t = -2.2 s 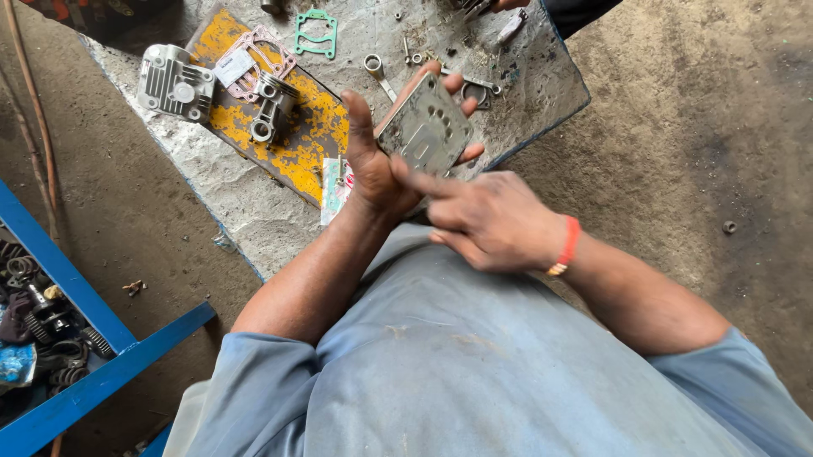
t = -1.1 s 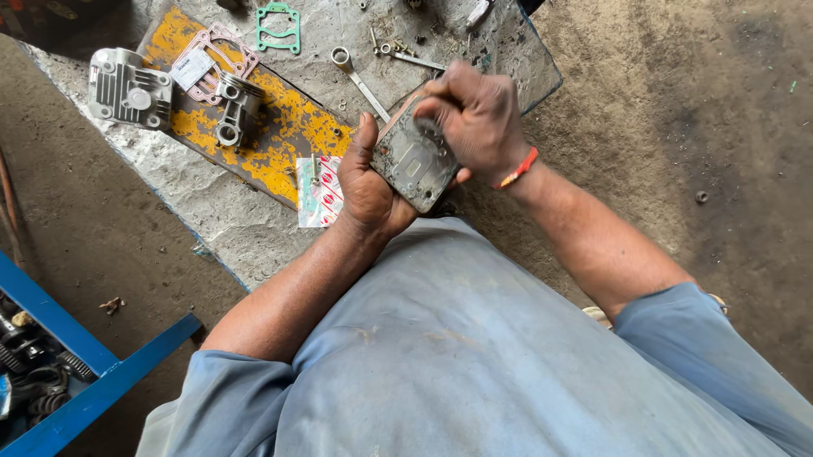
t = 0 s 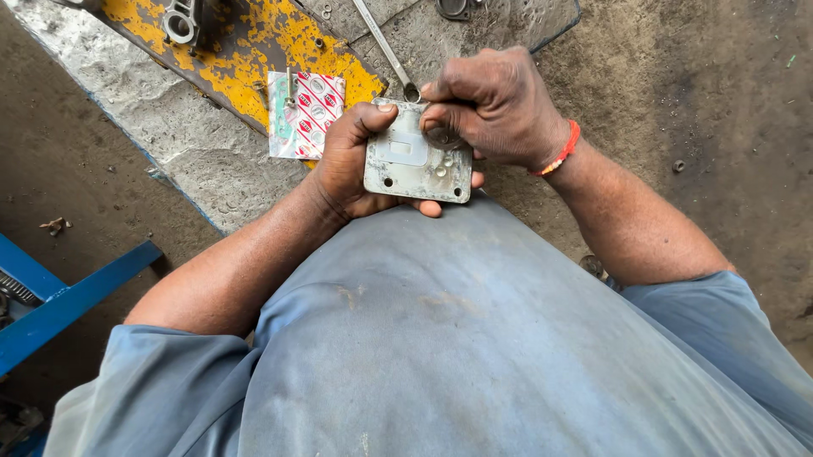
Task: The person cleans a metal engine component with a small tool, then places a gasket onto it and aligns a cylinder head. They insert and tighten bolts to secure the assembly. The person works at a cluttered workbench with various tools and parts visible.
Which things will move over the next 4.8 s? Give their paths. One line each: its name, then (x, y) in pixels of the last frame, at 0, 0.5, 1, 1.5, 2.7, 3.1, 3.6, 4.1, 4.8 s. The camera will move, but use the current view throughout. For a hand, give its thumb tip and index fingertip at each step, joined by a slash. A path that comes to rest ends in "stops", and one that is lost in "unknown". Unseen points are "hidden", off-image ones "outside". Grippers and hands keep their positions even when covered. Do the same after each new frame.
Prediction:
square metal valve plate: (418, 154) (425, 164) (420, 144) (421, 182) (442, 140) (443, 149) (447, 143) (446, 130) (398, 111)
small metal scraper ring: (437, 131) (441, 125) (461, 122) hidden hidden (454, 111) (485, 105) (489, 92) (497, 83)
left hand: (387, 100)/(456, 112) (395, 116)/(462, 130) (386, 113)/(467, 105) (395, 143)/(458, 136) (433, 161)/(464, 87) (439, 167)/(471, 83) (438, 182)/(461, 81) (432, 154)/(472, 80) (368, 75)/(382, 77)
right hand: (414, 106)/(437, 93) (418, 113)/(447, 109) (453, 121)/(465, 118) (456, 161)/(462, 155) (473, 67)/(480, 69) (464, 76)/(473, 80) (466, 75)/(472, 74) (482, 62)/(499, 70) (494, 70)/(485, 60)

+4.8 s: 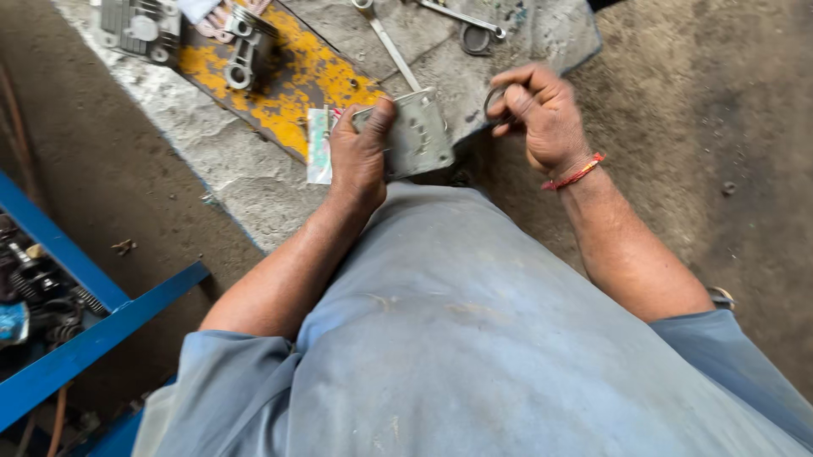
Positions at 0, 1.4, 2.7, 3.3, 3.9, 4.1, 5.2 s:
square metal valve plate: (406, 135) (379, 143) (361, 160) (343, 151) (371, 98) (352, 100) (355, 165)
small metal scraper ring: (499, 104) hidden hidden hidden hidden hidden (409, 115)
left hand: (377, 104)/(390, 105) (298, 94)/(389, 80) (333, 115)/(369, 115) (327, 121)/(320, 121) (334, 115)/(326, 104) (312, 116)/(325, 122) (340, 167)/(347, 164)
right hand: (496, 92)/(486, 84) (395, 190)/(373, 132) (373, 177)/(358, 166) (376, 169)/(371, 152) (400, 81)/(387, 105) (401, 92)/(397, 98) (401, 104)/(405, 111)

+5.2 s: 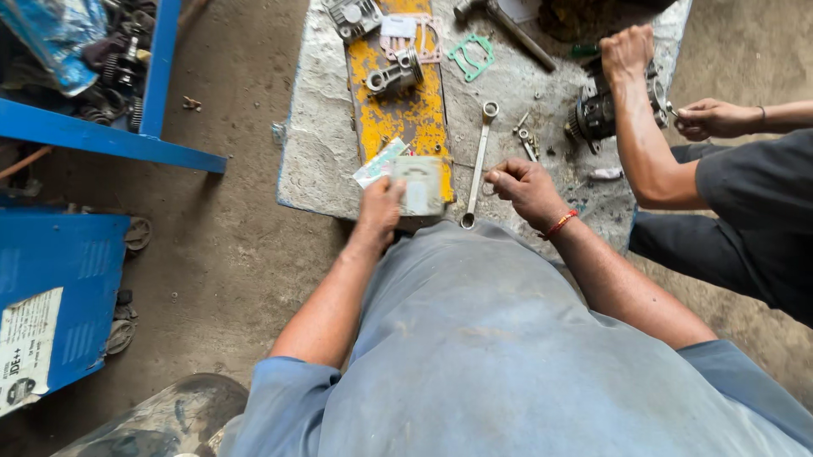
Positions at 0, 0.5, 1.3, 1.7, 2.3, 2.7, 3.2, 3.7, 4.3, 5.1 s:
square metal valve plate: (417, 185) (408, 177) (326, 168) (341, 161) (372, 140) (383, 143) (381, 143) (399, 151) (410, 149) (407, 137)
small metal scraper ring: (490, 187) (481, 197) (454, 119) (454, 119) hidden hidden hidden hidden hidden hidden
pink gasket with curved divider: (414, 38) (414, 38) outside outside (442, 136) (452, 142) (435, 142) (407, 123) (379, 136) (380, 128)
pink gasket with round opening: (410, 39) (410, 39) outside outside (437, 135) (451, 142) (430, 145) (406, 124) stops
left hand: (406, 178)/(411, 180) (403, 171)/(392, 165) (307, 166)/(318, 156) (323, 156)/(330, 143) (347, 127)/(362, 121) (357, 129)/(372, 124) (344, 123)/(379, 121) (350, 110)/(407, 118) (359, 106)/(416, 115) (368, 111)/(408, 109)
right hand: (492, 175)/(489, 182) (488, 188)/(482, 182) (452, 12)/outside outside (467, 143)/(473, 128) (472, 145)/(479, 135) (476, 140)/(479, 137) (460, 115)/(463, 114) (423, 126)/(428, 107) (405, 173)/(405, 164)

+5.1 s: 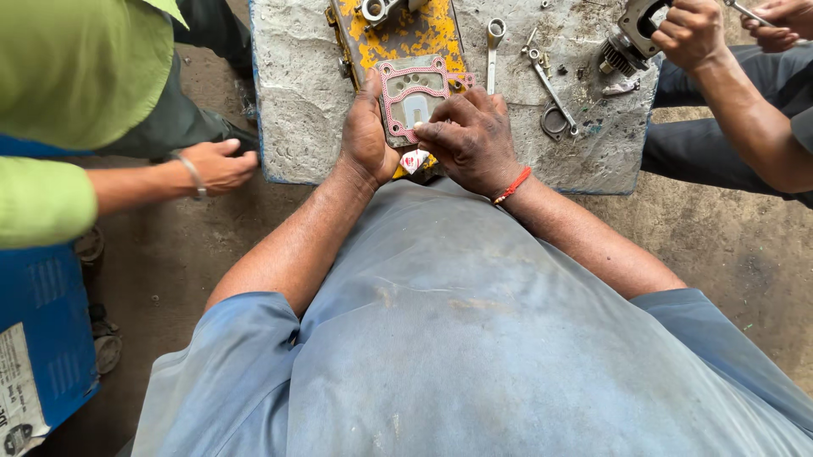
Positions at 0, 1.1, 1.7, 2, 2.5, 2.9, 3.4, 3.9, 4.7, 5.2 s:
square metal valve plate: (414, 99) (412, 103) (416, 103) (424, 106) (434, 100) (432, 102) (435, 111) (424, 92) (389, 97) (341, 111)
pink gasket with curved divider: (414, 99) (413, 104) (418, 103) (424, 106) (434, 100) (432, 102) (435, 111) (424, 92) hidden hidden
left hand: (366, 70)/(413, 64) (378, 76)/(413, 70) (387, 84)/(410, 73) (400, 88)/(418, 81) (412, 125)/(420, 95) (412, 129)/(419, 96) (415, 138)/(422, 101) (412, 119)/(398, 105) (398, 121)/(388, 86) (346, 137)/(364, 124)
right hand: (417, 145)/(417, 134) (419, 143)/(421, 132) (452, 107)/(463, 90) (451, 114)/(453, 115) (462, 111)/(464, 110) (463, 110)/(460, 109) (463, 128)/(461, 118) (447, 119)/(452, 104) (406, 134)/(417, 118) (374, 170)/(379, 139)

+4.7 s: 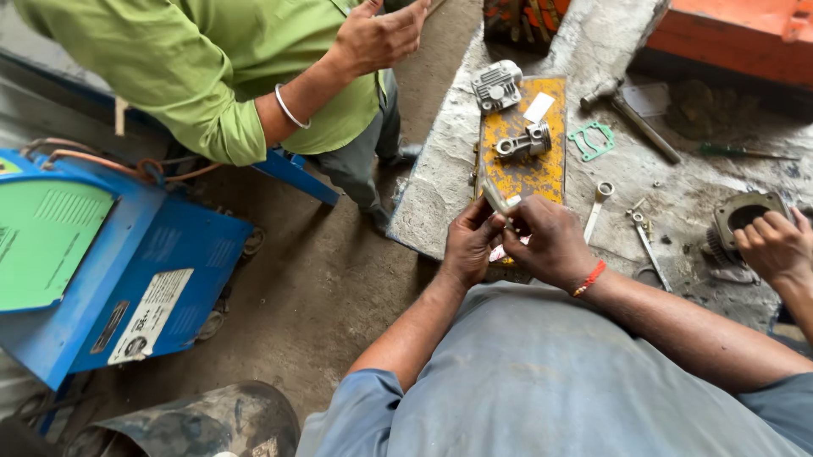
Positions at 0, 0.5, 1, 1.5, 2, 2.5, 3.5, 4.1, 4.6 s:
square metal valve plate: (498, 201) (457, 200) (453, 230) (452, 226) (495, 241) (504, 221) (499, 206) stops
pink gasket with round opening: (581, 203) (581, 203) (553, 183) (534, 171) (513, 218) (511, 210) (506, 194) (504, 194) (513, 195)
left hand: (499, 219)/(498, 192) (454, 220)/(470, 214) (426, 238)/(462, 212) (415, 228)/(470, 210) (464, 209)/(507, 204) (460, 209)/(515, 199) (454, 206)/(509, 193) (454, 213)/(508, 194) (463, 220)/(510, 196)
right hand: (504, 231)/(516, 221) (469, 250)/(480, 228) (550, 203)/(558, 162) (536, 202)/(541, 144) (527, 270)/(475, 226) (540, 237)/(510, 197) (517, 247)/(507, 224) (510, 247)/(501, 228) (518, 249)/(507, 234)

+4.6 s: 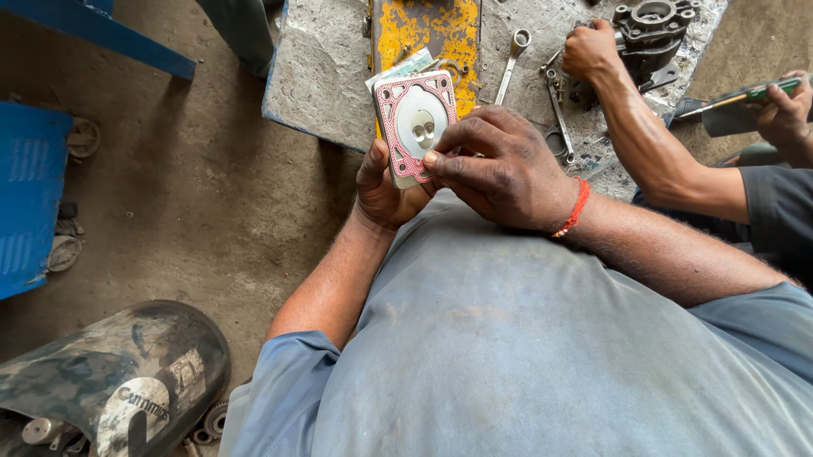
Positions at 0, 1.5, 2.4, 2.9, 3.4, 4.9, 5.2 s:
square metal valve plate: (418, 128) (501, 75) (476, 125) (466, 135) (462, 125) (305, 25) (280, 42)
pink gasket with curved divider: hidden hidden (476, 124) (466, 134) (462, 125) (305, 24) (280, 40)
left hand: (371, 147)/(428, 106) (472, 127)/(476, 104) (444, 142)/(451, 133) (428, 143)/(449, 106) (409, 120)/(460, 96) (264, 22)/(289, 14) (246, 42)/(269, 31)
right hand: (440, 178)/(425, 162) (495, 119)/(509, 117) (523, 135)/(516, 139) (516, 141)/(507, 147) (505, 139)/(496, 141) outside outside

